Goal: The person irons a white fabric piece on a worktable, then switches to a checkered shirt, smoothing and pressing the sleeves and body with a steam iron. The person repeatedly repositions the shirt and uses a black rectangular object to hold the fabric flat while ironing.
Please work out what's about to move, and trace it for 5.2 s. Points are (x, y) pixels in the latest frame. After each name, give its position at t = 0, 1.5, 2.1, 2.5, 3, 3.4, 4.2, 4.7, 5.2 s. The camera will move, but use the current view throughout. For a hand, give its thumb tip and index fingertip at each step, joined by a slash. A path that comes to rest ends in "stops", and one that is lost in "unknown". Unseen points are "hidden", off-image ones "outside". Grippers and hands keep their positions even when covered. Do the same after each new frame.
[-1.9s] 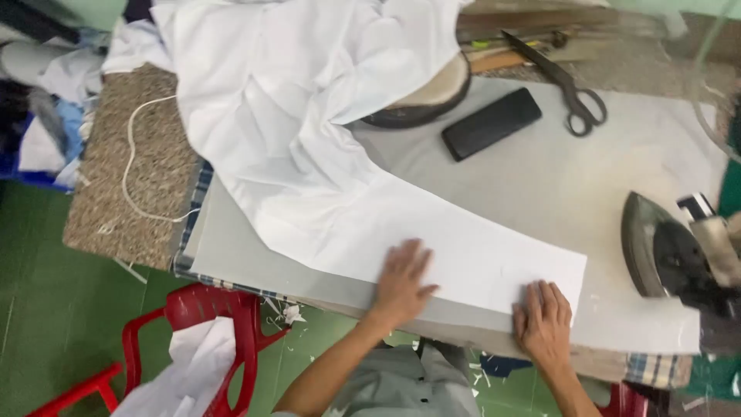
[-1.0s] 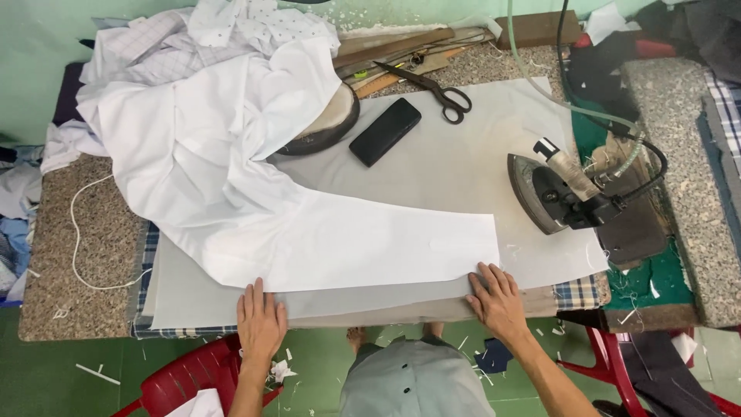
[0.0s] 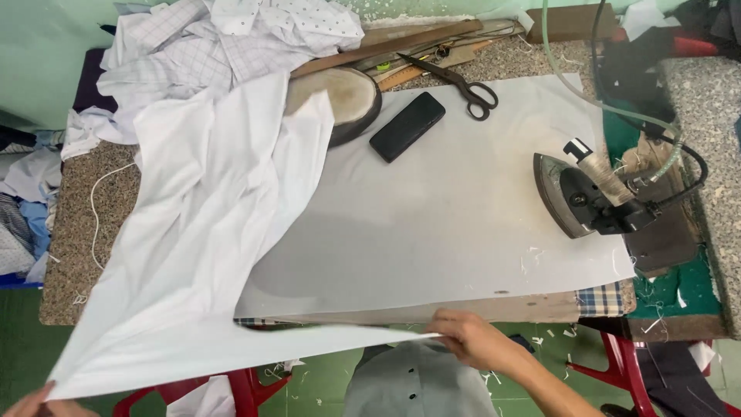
plain white shirt: (197, 237) (274, 206) (275, 213) stops
steam iron: (588, 197) (588, 197) (588, 197) (581, 192) (517, 212) (420, 205) (464, 219) (522, 241) (526, 246)
black rectangular block: (408, 126) (408, 126) (413, 123) (500, 232) (358, 219) (350, 233) (348, 234) stops
left hand: (39, 374)/(47, 386) (389, 220)/(384, 195) (425, 142)/(413, 117) (504, 256)/(504, 231) (376, 232)/(355, 217) (366, 240)/(345, 228) stops
right hand: (441, 334)/(424, 336) (494, 260)/(500, 243) (601, 212)/(622, 182) (576, 175)/(584, 163) (512, 201)/(512, 182) (391, 201)/(408, 188) (443, 214)/(456, 209) (507, 236)/(521, 231) (512, 242)/(526, 233)

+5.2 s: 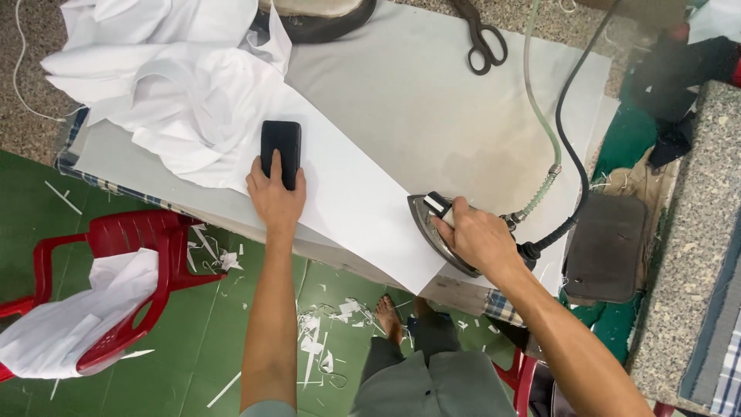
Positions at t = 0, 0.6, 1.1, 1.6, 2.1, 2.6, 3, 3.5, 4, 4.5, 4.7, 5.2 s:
steam iron: (457, 234) (455, 220) (461, 217) (491, 240) (533, 207) (539, 182) (540, 180) (541, 173) (535, 168) (545, 170) stops
black rectangular block: (280, 154) (284, 155) (286, 154) (288, 155) (441, 226) (443, 220) (445, 224) (416, 63) stops
large dark tailor's scissors: (475, 23) (475, 23) (475, 23) (475, 23) (475, 23) (475, 23) (475, 23) (475, 23) (475, 23) (475, 23) (474, 22) (491, 216)
left hand: (298, 169)/(276, 152) (301, 169)/(279, 152) (306, 169)/(275, 151) (304, 173)/(278, 153) (426, 248)/(460, 232) (428, 236)/(461, 225) (428, 237)/(463, 227) (343, 124)/(346, 98) (275, 90)/(275, 74) (350, 192)/(337, 155) (344, 204)/(321, 173) (386, 209)/(367, 177)
right hand: (437, 223)/(459, 220) (430, 218)/(450, 212) (444, 221)/(453, 212) (483, 253)/(488, 244) (522, 196)/(544, 193) (526, 167)/(550, 161) (525, 164)/(550, 161) (533, 158)/(559, 160) (531, 146)/(567, 154) (489, 72)/(491, 36) (474, 77)/(482, 31) (494, 266)/(495, 243)

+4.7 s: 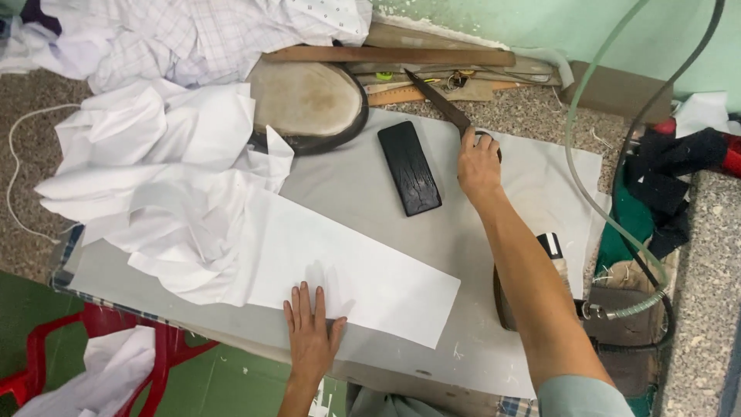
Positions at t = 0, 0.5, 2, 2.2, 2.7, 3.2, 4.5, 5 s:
steam iron: (544, 278) (544, 278) (544, 278) (544, 278) (536, 292) (537, 317) (537, 326) (438, 362)
large dark tailor's scissors: (462, 123) (495, 350) (470, 172) stops
left hand: (344, 319)/(319, 289) (386, 317)/(366, 286) (349, 334)/(334, 305) (363, 332)/(352, 299) (481, 383)/(467, 331) (356, 373)/(348, 350) outside/(504, 411) (367, 356)/(359, 317)
right hand: (466, 169)/(470, 128) (503, 402)/(501, 366) (457, 211)/(471, 183) (453, 272)/(459, 250) (532, 303)/(568, 281) (427, 352)/(442, 322) (541, 311)/(557, 284) (424, 361)/(444, 347)

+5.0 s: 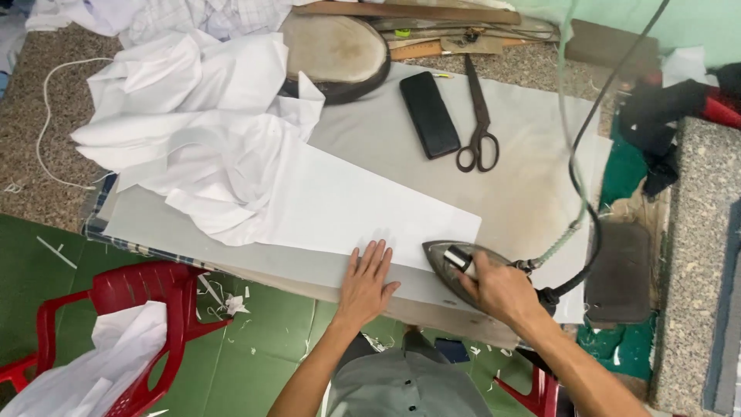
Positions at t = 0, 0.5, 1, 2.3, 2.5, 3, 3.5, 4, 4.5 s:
plain white shirt: (237, 156) (237, 156) (237, 156) (237, 156) (237, 156) (237, 156) (237, 156) (244, 154) (193, 239)
steam iron: (472, 276) (322, 250) (342, 252) (543, 328) (602, 334) (631, 269) (616, 256) (616, 256) hidden
black rectangular block: (430, 115) (430, 115) (430, 115) (412, 142) (412, 196) (543, 232) (551, 210) (555, 191) (555, 191)
left hand: (402, 282)/(393, 249) (286, 263)/(271, 237) (305, 282)/(285, 248) (411, 164)/(426, 132) (416, 220)/(427, 190) (534, 276)/(548, 251) (297, 218)/(289, 200) (206, 120)/(208, 140) outside
right hand: (459, 277)/(475, 267) (301, 261)/(315, 240) (316, 262)/(337, 250) (540, 324)/(559, 327) (618, 316)/(634, 329) (640, 283)/(677, 271) (537, 221)/(559, 200) (403, 175)/(425, 155) (221, 223)/(154, 176)

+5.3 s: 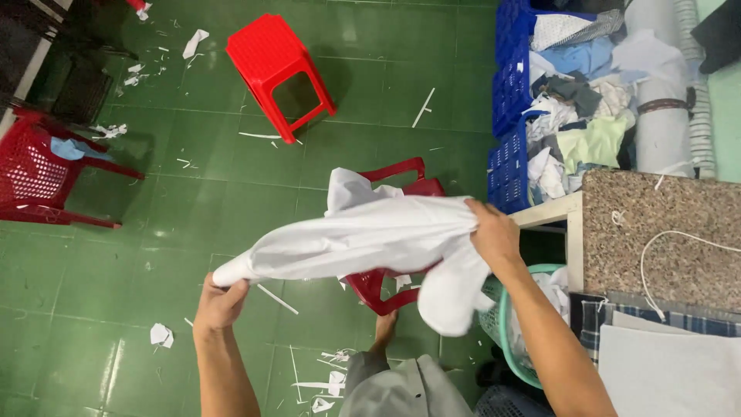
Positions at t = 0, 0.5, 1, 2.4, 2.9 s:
plain white shirt: (376, 237) (366, 219) stops
left hand: (245, 281)/(253, 265) (228, 295)/(211, 277) (595, 382)/(612, 372) outside outside
right hand: (482, 231)/(466, 200) (398, 288)/(402, 256) outside outside outside

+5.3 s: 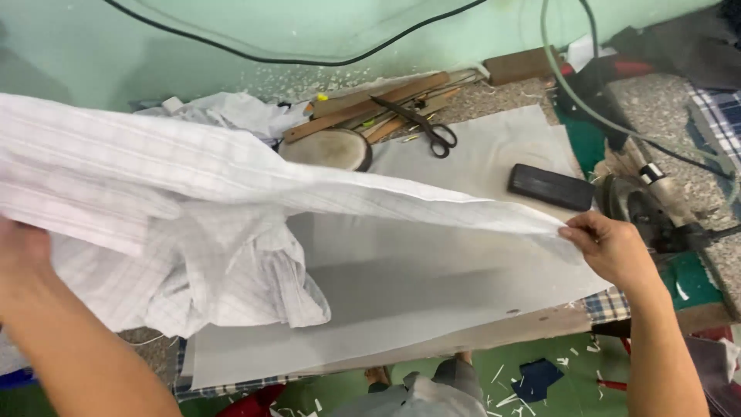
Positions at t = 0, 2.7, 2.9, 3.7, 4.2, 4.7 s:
white checkered shirt: (208, 208) (217, 110) (255, 177) (270, 226) (273, 216) (254, 220)
right hand: (566, 233)/(570, 232) (528, 112)/(526, 112) (533, 193)/(530, 191) (527, 317)/(517, 305) (458, 295)/(456, 275) (438, 287)/(434, 265)

